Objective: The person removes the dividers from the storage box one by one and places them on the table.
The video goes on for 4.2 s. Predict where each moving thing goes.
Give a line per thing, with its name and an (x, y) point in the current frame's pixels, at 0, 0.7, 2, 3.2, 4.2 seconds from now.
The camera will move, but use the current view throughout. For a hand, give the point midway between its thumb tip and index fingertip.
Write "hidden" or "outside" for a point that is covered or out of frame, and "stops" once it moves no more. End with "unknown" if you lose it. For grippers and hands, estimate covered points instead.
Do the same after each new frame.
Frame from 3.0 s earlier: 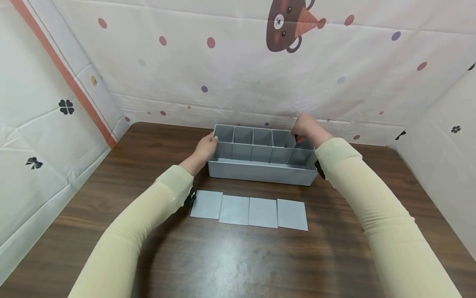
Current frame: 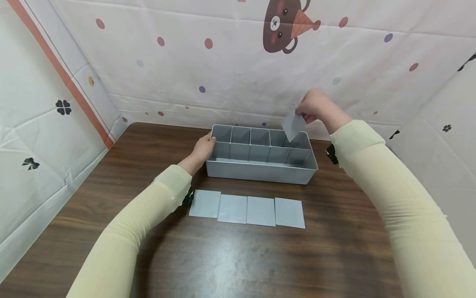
gray square plastic divider: (293, 125) (295, 150) (320, 214) (316, 216) (316, 217)
right hand: (302, 112) (301, 135) (315, 202) (313, 205) (299, 138)

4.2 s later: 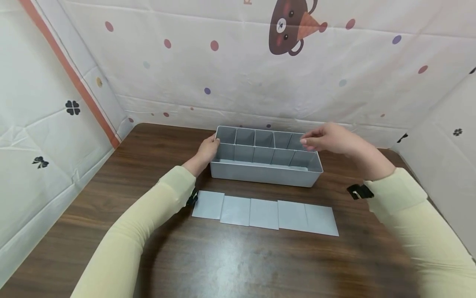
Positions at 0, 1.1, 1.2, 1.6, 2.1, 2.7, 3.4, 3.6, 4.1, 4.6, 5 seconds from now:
right hand: (304, 141) (278, 136) (276, 138) (276, 140) (276, 138) (277, 135) (278, 132) (279, 130) (279, 126) stops

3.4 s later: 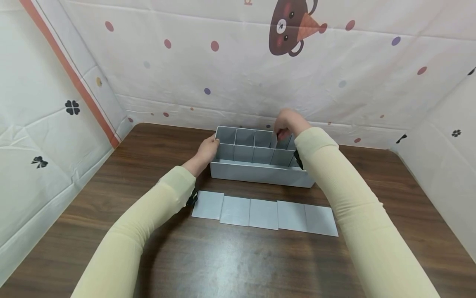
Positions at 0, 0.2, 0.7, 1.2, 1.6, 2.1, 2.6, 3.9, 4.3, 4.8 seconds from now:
gray square plastic divider: (274, 138) (275, 138) (276, 137) (276, 136) (276, 136) (277, 136) (276, 131) (299, 145) (322, 161) (348, 199)
right hand: (278, 132) (279, 130) (279, 126) (279, 125) (280, 125) (281, 123) (285, 116) (303, 130) (323, 145) (345, 185)

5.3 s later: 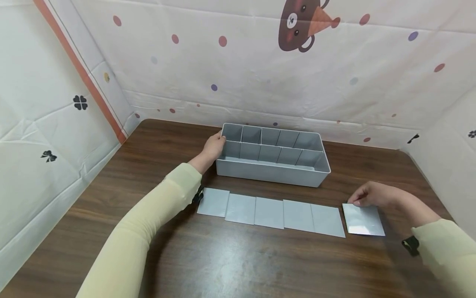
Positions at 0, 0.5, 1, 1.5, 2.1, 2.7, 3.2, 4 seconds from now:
gray square plastic divider: (363, 219) (359, 222) (353, 222) (351, 223) (352, 224) (352, 224) hidden hidden
right hand: (359, 207) (355, 209) (350, 209) (346, 209) (344, 147) (281, 120) (265, 129) (262, 137)

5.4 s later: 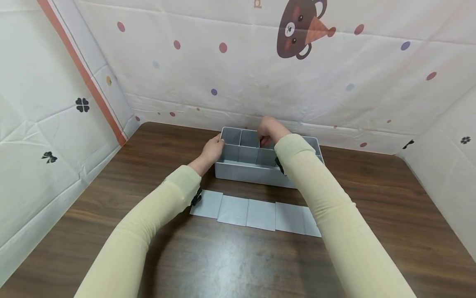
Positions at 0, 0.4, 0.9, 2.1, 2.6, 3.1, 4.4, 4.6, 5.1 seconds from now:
gray square plastic divider: (260, 139) (259, 138) (260, 137) (262, 135) (261, 126) (268, 112) (343, 144) (349, 150) (356, 167)
right hand: (261, 139) (260, 138) (261, 135) (266, 124) (269, 115) (276, 99) (351, 128) (359, 135) (363, 151)

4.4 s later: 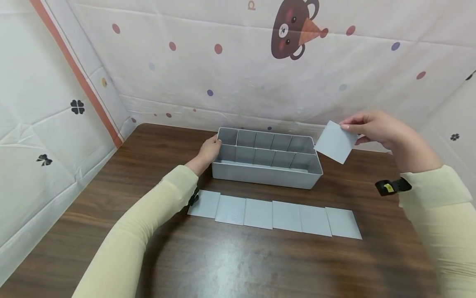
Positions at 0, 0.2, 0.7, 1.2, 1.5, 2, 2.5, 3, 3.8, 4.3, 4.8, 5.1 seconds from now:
gray square plastic divider: (336, 142) (343, 149) (350, 164) (347, 180) (339, 186) (335, 190) stops
right hand: (344, 127) (352, 133) (357, 150) (352, 168) (342, 175) (335, 179) (334, 179) (334, 179) (313, 123) (267, 108) (245, 126) (241, 132)

